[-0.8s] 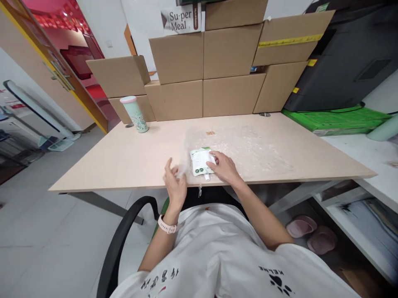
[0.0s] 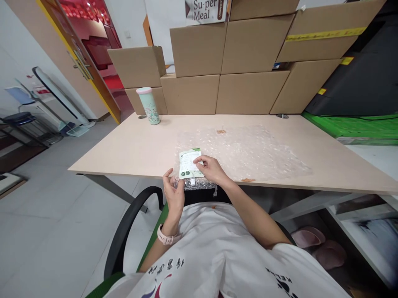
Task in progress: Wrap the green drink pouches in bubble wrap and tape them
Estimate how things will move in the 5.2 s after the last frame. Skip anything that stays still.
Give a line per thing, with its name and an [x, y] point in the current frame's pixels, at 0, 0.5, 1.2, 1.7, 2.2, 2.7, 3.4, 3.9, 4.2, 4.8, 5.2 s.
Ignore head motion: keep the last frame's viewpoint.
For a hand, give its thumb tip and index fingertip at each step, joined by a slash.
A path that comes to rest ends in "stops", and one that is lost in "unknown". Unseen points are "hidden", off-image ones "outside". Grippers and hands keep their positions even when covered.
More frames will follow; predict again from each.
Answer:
green and white drink pouch: [190, 164] [193, 165] [215, 160] [216, 162] [218, 161] [233, 160] [233, 158] [246, 161] [245, 163] [247, 166] [246, 162]
clear bubble wrap sheet: [243, 154] [239, 155] [249, 154] [249, 154] [252, 158] [252, 154] [248, 156] [252, 158] [253, 159] [251, 160] [249, 157]
right hand: [198, 165]/[192, 164] [202, 168]/[195, 161] [230, 180]/[227, 184] [228, 167]/[220, 161] [224, 169]/[216, 164] [254, 167]/[245, 165] [229, 179]/[231, 158] [255, 182]/[255, 186] [269, 187]/[284, 179] [275, 180]/[278, 173] [248, 185]/[243, 171]

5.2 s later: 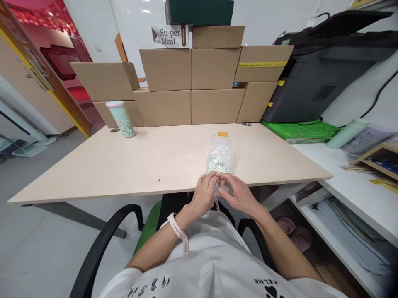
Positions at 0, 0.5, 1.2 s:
green and white drink pouch: [218, 168] [219, 175] [217, 196]
clear bubble wrap sheet: [220, 163] [221, 169] [215, 190]
left hand: [209, 192]/[226, 176] [215, 194]/[228, 186] [210, 163]/[224, 157]
right hand: [221, 189]/[215, 177] [238, 187]/[240, 181] [230, 202]/[227, 188]

